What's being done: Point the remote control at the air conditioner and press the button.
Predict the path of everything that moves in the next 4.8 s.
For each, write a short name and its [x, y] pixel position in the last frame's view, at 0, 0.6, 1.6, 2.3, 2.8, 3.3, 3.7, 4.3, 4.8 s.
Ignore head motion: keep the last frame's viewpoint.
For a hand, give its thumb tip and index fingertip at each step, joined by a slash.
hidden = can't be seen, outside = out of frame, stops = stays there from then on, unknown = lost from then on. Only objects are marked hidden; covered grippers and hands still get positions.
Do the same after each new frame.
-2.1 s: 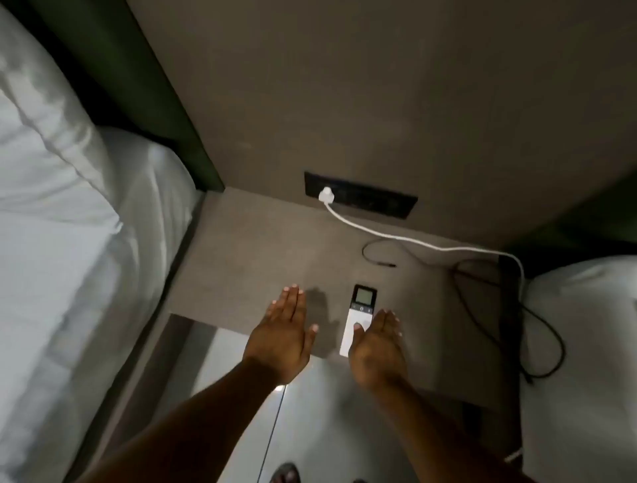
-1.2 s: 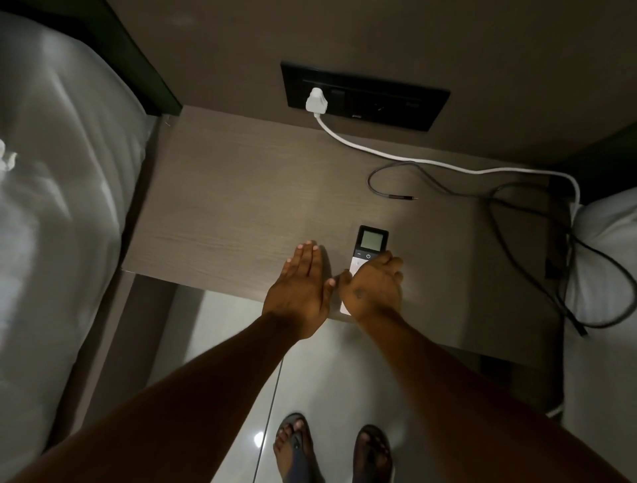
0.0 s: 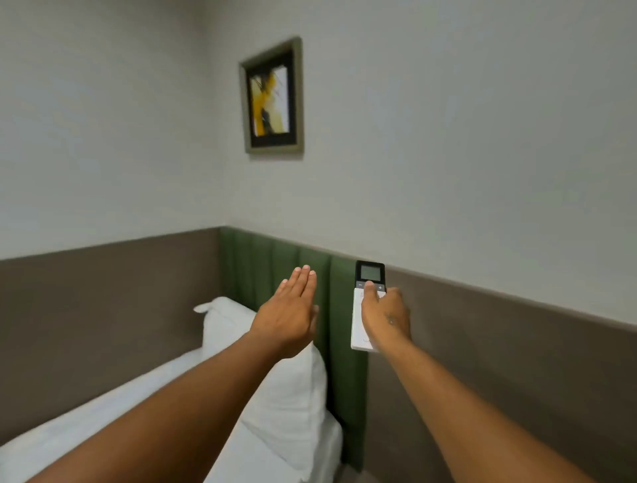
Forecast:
white and black air conditioner remote: [368, 306] outside outside outside outside outside outside outside outside
left hand: [310, 298]/[307, 264] outside unknown
right hand: [370, 281]/[378, 294] outside outside outside outside outside unknown

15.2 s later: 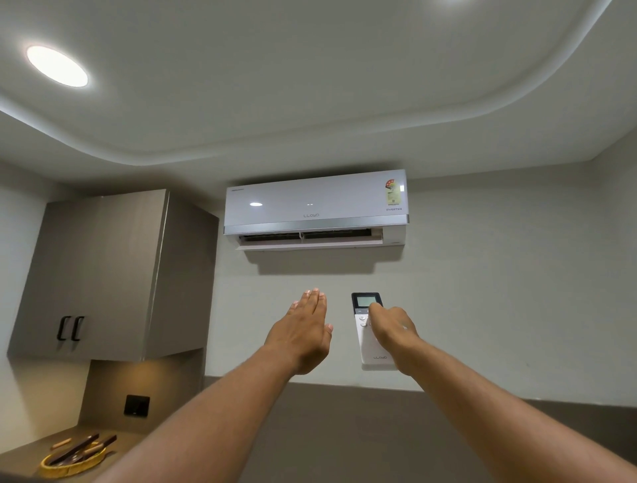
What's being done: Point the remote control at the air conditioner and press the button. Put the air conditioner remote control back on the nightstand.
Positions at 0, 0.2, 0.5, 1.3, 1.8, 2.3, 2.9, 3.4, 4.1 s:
white and black air conditioner remote: [372, 331] [370, 330] [369, 331] [368, 329] [365, 328] [363, 332] [370, 332] [471, 346] hidden
left hand: [329, 322]/[322, 291] [327, 322]/[320, 291] [324, 322]/[317, 291] [324, 323]/[317, 292] [322, 321]/[316, 290] [322, 323]/[316, 292] [327, 324]/[319, 292] [434, 340]/[418, 306] unknown
right hand: [377, 315]/[370, 326] [373, 315]/[367, 325] [371, 318]/[366, 327] [373, 316]/[368, 326] [366, 314]/[361, 323] [364, 312]/[358, 326] [370, 314]/[363, 326] [482, 327]/[476, 340] unknown

